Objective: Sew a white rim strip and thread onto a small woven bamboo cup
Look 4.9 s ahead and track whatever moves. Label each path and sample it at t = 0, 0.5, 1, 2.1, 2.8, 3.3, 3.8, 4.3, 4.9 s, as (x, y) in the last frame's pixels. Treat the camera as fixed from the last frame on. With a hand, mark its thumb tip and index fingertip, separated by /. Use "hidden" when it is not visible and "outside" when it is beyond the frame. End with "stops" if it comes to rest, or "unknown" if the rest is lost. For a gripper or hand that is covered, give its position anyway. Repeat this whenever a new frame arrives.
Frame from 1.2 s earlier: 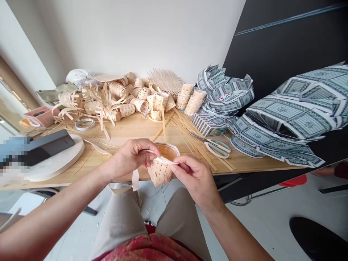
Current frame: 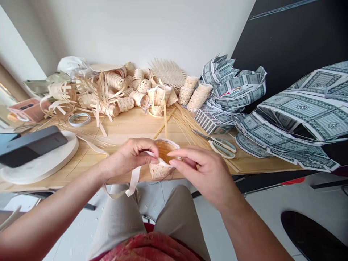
white rim strip: (134, 180) (133, 183) (133, 181) (134, 182) (133, 182) (133, 181) (143, 181) stops
needle with dark thread: (175, 167) (169, 176) (170, 174) (174, 171) (171, 170) hidden hidden hidden (169, 178)
left hand: (160, 161)/(157, 161) (160, 160)/(155, 158) (160, 159)/(155, 160) (161, 162)/(162, 163) (160, 161)/(161, 162) (159, 161)/(161, 163) (159, 161)/(161, 163) (162, 163)/(165, 165) (166, 167)/(168, 169)
right hand: (171, 160)/(166, 160) (164, 157)/(167, 169) (161, 156)/(166, 165) (164, 160)/(165, 165) (166, 159)/(165, 161) (164, 161)/(159, 165) (165, 161)/(163, 168) (165, 163)/(165, 169) (166, 164)/(168, 172)

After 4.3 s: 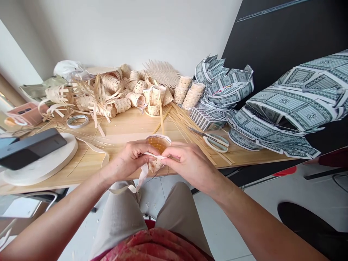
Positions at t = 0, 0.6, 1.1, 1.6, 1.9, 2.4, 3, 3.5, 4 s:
small woven bamboo cup: (157, 153) (160, 153) (160, 153) (155, 140) (165, 144) (174, 160) (173, 166) (180, 184) (173, 180)
white rim strip: (143, 175) (141, 174) (139, 177) (134, 179) (132, 212) (137, 246) (137, 226) (145, 223) (139, 210)
needle with dark thread: hidden (166, 171) (165, 171) (189, 159) (212, 184) (177, 222) (177, 213) (179, 225) (174, 217)
left hand: (158, 157)/(162, 159) (163, 161)/(164, 163) (163, 158)/(164, 163) (153, 150)/(154, 152) (152, 180)/(160, 171) (158, 204)/(167, 193) (164, 197)/(174, 194) (182, 202)/(180, 201) (170, 186)/(167, 185)
right hand: (162, 158)/(161, 163) (162, 158)/(164, 166) (161, 160)/(165, 166) (219, 149)/(210, 151) (267, 176)/(239, 189) (211, 182)/(202, 191) (194, 181)/(192, 190) (184, 190)/(190, 206) (177, 172)/(180, 184)

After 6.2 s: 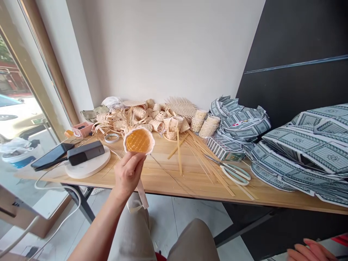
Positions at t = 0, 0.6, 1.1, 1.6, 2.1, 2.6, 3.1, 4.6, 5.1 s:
small woven bamboo cup: (139, 143) (167, 161) (175, 165) (174, 163) (168, 159) (173, 161) (173, 162) (178, 193) (174, 193)
white rim strip: (142, 194) (147, 192) (157, 204) (158, 203) (158, 208) (134, 182) (134, 183) (150, 209) (147, 207)
needle with dark thread: hidden hidden (178, 210) (180, 207) (178, 207) (177, 204) (178, 208) (225, 179) (219, 185)
left hand: (144, 157)/(147, 157) (156, 162)/(154, 164) (168, 171)/(166, 171) (169, 172)/(167, 173) (170, 174)/(172, 177) (174, 180)/(179, 179) (171, 180)/(178, 179) (174, 191)/(169, 190) (171, 190)/(165, 190)

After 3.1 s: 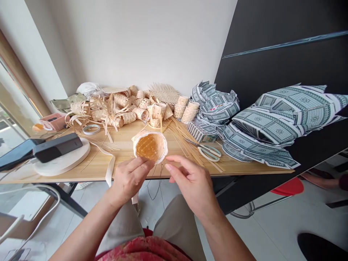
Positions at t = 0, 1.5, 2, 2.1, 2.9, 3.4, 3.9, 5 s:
small woven bamboo cup: (150, 147) (154, 176) (151, 177) (152, 176) (156, 163) (157, 162) (161, 172) (161, 172)
white rim strip: (110, 173) (126, 195) (123, 194) (125, 194) (131, 206) (134, 201) (135, 198) (134, 195)
needle with dark thread: (155, 190) (200, 158) (193, 164) (190, 166) (162, 189) (168, 191) (159, 196) (150, 195)
left hand: (148, 165)/(155, 163) (150, 174)/(146, 175) (147, 174)/(142, 176) (148, 173)/(143, 175) (146, 187)/(155, 184) (149, 183)/(156, 180) (158, 183)/(161, 186) (160, 180)/(162, 185)
right hand: (168, 162)/(164, 164) (298, 129)/(309, 125) unknown

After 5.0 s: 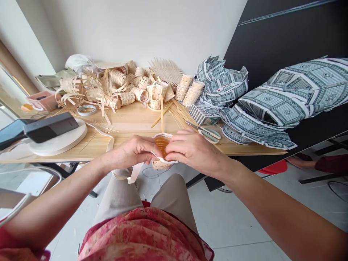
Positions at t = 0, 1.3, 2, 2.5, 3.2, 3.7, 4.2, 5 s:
small woven bamboo cup: (163, 152) (160, 149) (157, 134) (150, 126) (146, 126) (144, 129) (144, 127) (117, 117)
white rim strip: (135, 173) (134, 171) (130, 168) (131, 163) (120, 169) (128, 169) (131, 169) (119, 164)
needle with dark thread: (151, 173) (151, 172) (144, 161) (150, 146) (165, 136) (144, 144) (151, 145) (181, 153)
left hand: (162, 158)/(164, 163) (161, 154)/(160, 158) (153, 145)/(158, 143) (147, 138)/(149, 139) (141, 142)/(144, 142) (143, 140)/(145, 143) (142, 140)/(148, 138) (120, 131)/(125, 126)
right hand: (164, 154)/(170, 157) (162, 149)/(165, 159) (171, 134)/(159, 129) (168, 143)/(161, 149) (172, 140)/(175, 139) (147, 146)/(147, 151) (140, 161)/(130, 169) (236, 158)/(236, 171)

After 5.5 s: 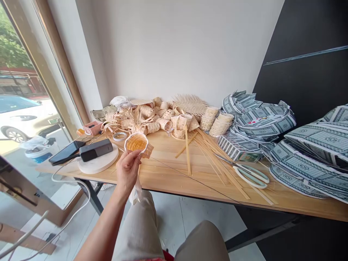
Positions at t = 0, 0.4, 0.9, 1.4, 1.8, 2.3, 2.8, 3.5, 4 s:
small woven bamboo cup: (138, 145) (152, 151) (177, 163) (179, 164) (179, 163) (175, 159) (175, 157) (179, 158) (182, 163)
white rim strip: (137, 192) (140, 197) (159, 196) (161, 197) (161, 200) (139, 180) (139, 180) (138, 179) (138, 177)
needle with dark thread: (207, 192) (199, 189) (188, 184) (188, 195) (189, 194) (186, 187) (185, 184) (186, 188) (191, 185)
left hand: (141, 155)/(143, 151) (150, 157)/(149, 154) (173, 167)/(170, 165) (176, 168)/(175, 167) (177, 169)/(176, 168) (177, 169)/(175, 168) (180, 175)/(184, 174) (176, 179)/(186, 177) (179, 183)/(185, 184)

